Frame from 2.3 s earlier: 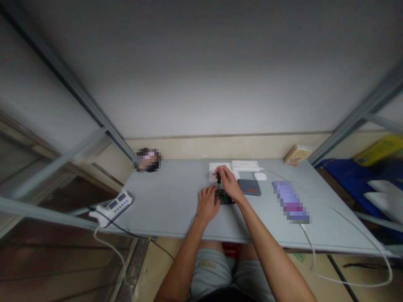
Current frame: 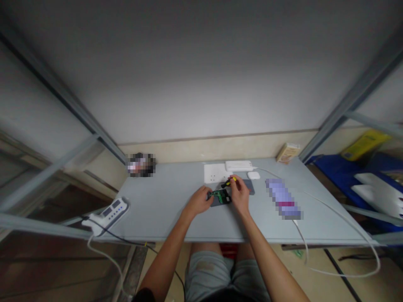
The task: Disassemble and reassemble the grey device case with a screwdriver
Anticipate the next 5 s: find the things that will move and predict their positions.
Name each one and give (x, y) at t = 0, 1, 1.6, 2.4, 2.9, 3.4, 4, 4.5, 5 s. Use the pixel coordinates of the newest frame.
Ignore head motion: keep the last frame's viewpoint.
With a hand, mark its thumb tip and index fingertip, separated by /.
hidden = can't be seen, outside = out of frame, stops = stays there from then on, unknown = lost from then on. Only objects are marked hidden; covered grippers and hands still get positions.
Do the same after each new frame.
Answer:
black and yellow screwdriver: (228, 182) (227, 182) (229, 183) (233, 198) (238, 202) (235, 199) (240, 199) (242, 198) (245, 199)
right hand: (231, 179)/(230, 176) (231, 178)/(229, 176) (233, 180)/(232, 177) (232, 199)/(232, 193) (234, 201)/(232, 200) (232, 200)/(233, 196) (240, 198)/(242, 197) (243, 197)/(244, 196) (247, 196)/(248, 196)

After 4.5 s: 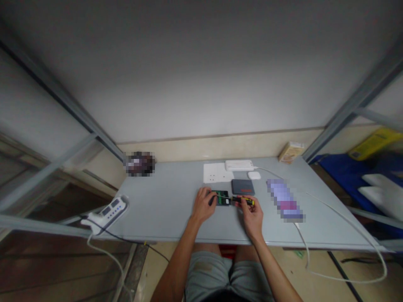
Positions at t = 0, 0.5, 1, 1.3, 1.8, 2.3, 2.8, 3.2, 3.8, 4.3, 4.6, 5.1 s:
black and yellow screwdriver: (241, 200) (245, 200) (248, 199) (249, 199) (250, 200) (237, 197) (241, 204) (241, 213) (245, 208) (246, 208) (245, 212) (242, 219)
green circuit board: (222, 198) (222, 198) (222, 198) (222, 198) (222, 198) (222, 197) (225, 198) (225, 208) stops
left hand: (214, 197)/(218, 195) (213, 196)/(216, 195) (216, 183)/(217, 184) (219, 173)/(220, 174) (220, 175)/(222, 174) (215, 207)/(215, 191) (215, 204)/(213, 187) (212, 197)/(212, 184) (218, 211)/(224, 208) (210, 209)/(220, 205) (209, 206)/(217, 204) (213, 206)/(216, 202)
right hand: (242, 198)/(244, 197) (247, 198)/(248, 197) (249, 197)/(251, 197) (250, 198)/(252, 197) (253, 196)/(255, 196) (228, 199)/(226, 191) (233, 209)/(226, 195) (234, 212)/(226, 199) (240, 203)/(235, 191) (241, 205)/(236, 193) (240, 211)/(232, 206) (230, 219)/(226, 209)

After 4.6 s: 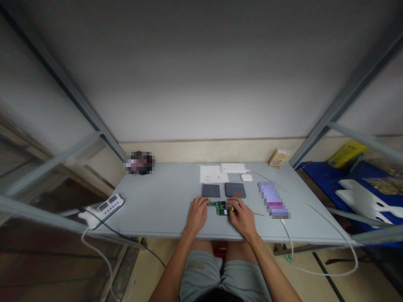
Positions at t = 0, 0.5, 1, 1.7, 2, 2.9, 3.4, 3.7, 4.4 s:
black and yellow screwdriver: (237, 210) (234, 216) (234, 214) (234, 213) (233, 213) (234, 215) (234, 215) (230, 209) (226, 208)
green circuit board: (220, 208) (220, 208) (220, 205) (220, 205) (220, 205) (220, 205) (220, 205) (216, 200) (214, 198)
plain grey case half: (211, 190) (211, 190) (211, 190) (211, 190) (211, 190) (211, 190) (212, 190) (212, 201) (212, 200)
left hand: (204, 204)/(212, 203) (208, 204)/(212, 200) (207, 203)/(211, 199) (205, 203)/(211, 199) (204, 204)/(211, 200) (199, 201)/(202, 193) (205, 192)/(204, 186) (202, 198)/(206, 193) (202, 200)/(206, 195)
right hand: (233, 209)/(226, 204) (224, 216)/(221, 206) (225, 214)/(222, 206) (224, 214)/(222, 204) (225, 213)/(222, 204) (225, 214)/(222, 205) (224, 214)/(223, 206) (219, 208)/(220, 200) (216, 206)/(218, 203)

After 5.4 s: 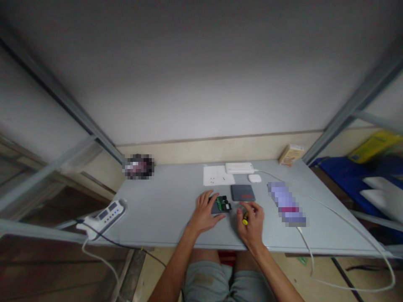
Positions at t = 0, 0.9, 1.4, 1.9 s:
black and yellow screwdriver: (246, 217) (243, 202) (245, 198) (243, 198)
left hand: (223, 215)/(219, 194) (226, 205)/(225, 190) stops
right hand: (240, 210)/(240, 203) (240, 203)/(238, 199) (241, 200)/(241, 193) (240, 201)/(241, 193)

